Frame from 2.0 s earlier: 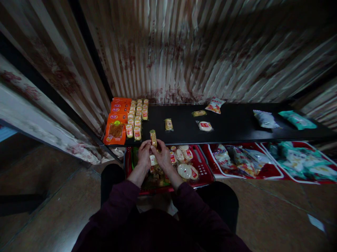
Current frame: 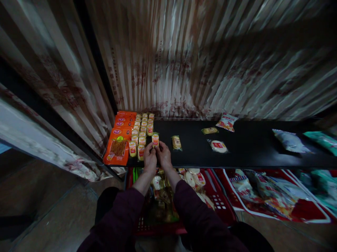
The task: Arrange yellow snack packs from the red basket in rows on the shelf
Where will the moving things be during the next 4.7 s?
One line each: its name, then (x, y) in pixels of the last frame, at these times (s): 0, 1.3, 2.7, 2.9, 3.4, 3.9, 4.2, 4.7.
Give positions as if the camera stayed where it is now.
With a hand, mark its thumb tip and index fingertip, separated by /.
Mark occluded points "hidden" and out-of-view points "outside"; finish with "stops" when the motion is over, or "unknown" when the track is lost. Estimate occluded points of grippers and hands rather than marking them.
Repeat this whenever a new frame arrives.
yellow snack pack with red label: (155, 140) (151, 134) stops
left hand: (154, 149)/(155, 143) (154, 140)/(154, 137) (155, 142)/(152, 137) (155, 143)/(153, 138) (160, 170)/(162, 164) (163, 198)/(166, 192) (160, 197)/(164, 195) (160, 222)/(161, 219)
right hand: (157, 146)/(157, 142) (154, 141)/(154, 136) (155, 142)/(154, 135) (157, 143)/(155, 137) (162, 167)/(158, 161) (165, 197)/(159, 186) (164, 197)/(159, 190) (159, 219)/(157, 216)

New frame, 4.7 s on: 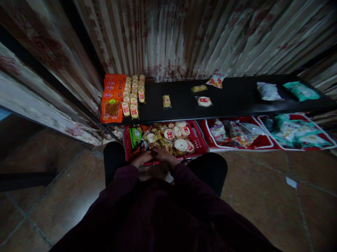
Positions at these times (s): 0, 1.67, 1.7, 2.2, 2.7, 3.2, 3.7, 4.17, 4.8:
yellow snack pack with red label: hidden (151, 153) (151, 153) (154, 150) (157, 145) (159, 141) (159, 137) (158, 136) (158, 131)
left hand: (154, 159)/(155, 157) (149, 151)/(149, 152) (149, 152)/(150, 152) (152, 149)/(154, 150) (155, 146)/(156, 146) (157, 142)/(159, 144) (159, 141)/(158, 139) (158, 139)/(156, 136) (156, 133)/(155, 133)
right hand: (154, 157)/(152, 156) (156, 146)/(155, 151) (156, 146)/(156, 150) (157, 145)/(157, 144) (160, 142)/(159, 140) (163, 139)/(163, 136) (164, 135)/(163, 132) (163, 135)/(162, 132) (161, 132)/(161, 129)

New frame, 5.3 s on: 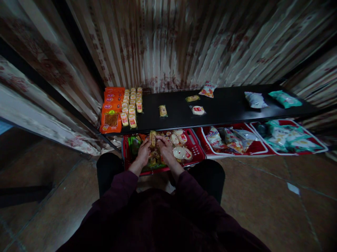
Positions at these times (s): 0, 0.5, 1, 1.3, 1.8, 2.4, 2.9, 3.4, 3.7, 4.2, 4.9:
yellow snack pack with red label: (153, 139) (152, 138) (151, 137) (152, 136) (151, 133) (151, 132) (151, 131) (151, 129) (150, 128) (149, 126) (145, 117)
left hand: (153, 141)/(152, 140) (151, 141)/(151, 139) (149, 139)/(149, 136) (150, 138)/(150, 135) (150, 138)/(149, 135) (150, 135)/(148, 134) (151, 134)/(149, 134) (151, 137)/(149, 132) (150, 137)/(149, 131) (147, 135)/(148, 129) (144, 128)/(147, 122)
right hand: (158, 139)/(156, 137) (158, 139)/(156, 136) (158, 138)/(155, 135) (159, 137)/(156, 134) (155, 137)/(152, 134) (155, 137)/(153, 132) (155, 136)/(153, 132) (151, 136)/(151, 131) (152, 134)/(152, 130) (152, 131)/(151, 128) (149, 123)/(147, 119)

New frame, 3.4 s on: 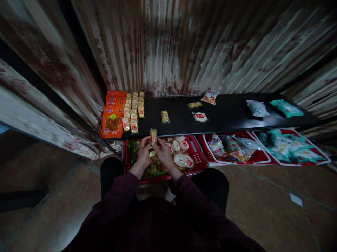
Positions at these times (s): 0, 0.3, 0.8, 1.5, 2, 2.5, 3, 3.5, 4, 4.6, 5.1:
yellow snack pack with red label: (153, 137) (153, 136) (152, 133) (148, 124) (146, 119) (144, 117) (144, 115) (143, 115) (142, 114) (142, 115) (142, 117)
left hand: (152, 144)/(151, 139) (152, 144)/(151, 137) (149, 142)/(150, 135) (146, 134)/(149, 128) (146, 128)/(147, 122) (146, 123)/(146, 119) (146, 121)/(145, 117) (146, 121)/(146, 117) (146, 121)/(146, 116) (147, 122)/(147, 117) (151, 136)/(153, 131)
right hand: (153, 143)/(153, 137) (154, 141)/(153, 137) (154, 138)/(153, 134) (151, 129)/(149, 125) (148, 124)/(147, 121) (148, 124)/(146, 119) (148, 121)/(146, 117) (147, 122)/(145, 117) (147, 122)/(145, 116) (148, 121)/(146, 116) (152, 134)/(148, 128)

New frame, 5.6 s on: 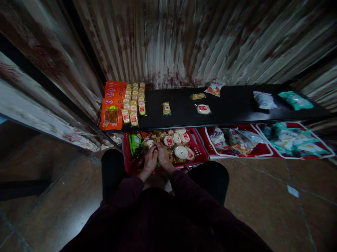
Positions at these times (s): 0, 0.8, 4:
left hand: (155, 151)/(157, 146) (153, 152)/(153, 152) (154, 158)/(152, 155)
right hand: (156, 149)/(151, 142) (155, 155)/(156, 151) (157, 149)/(156, 145)

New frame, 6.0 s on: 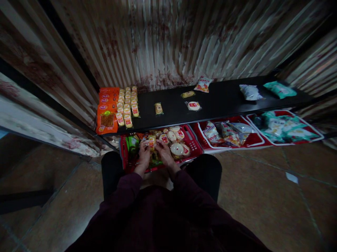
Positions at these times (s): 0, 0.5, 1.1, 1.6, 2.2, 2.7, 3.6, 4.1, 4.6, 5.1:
yellow snack pack with red label: (152, 143) (153, 137) (150, 137) (148, 137) (148, 136) (148, 135) (147, 134) (149, 133) stops
right hand: (155, 145)/(155, 141) (155, 142)/(155, 138) (156, 140)/(154, 136) (156, 139)/(153, 133) (155, 139)/(151, 135) (151, 141)/(148, 134) (151, 140)/(149, 134) (150, 139)/(150, 132) (150, 137)/(154, 133) (152, 136)/(152, 134)

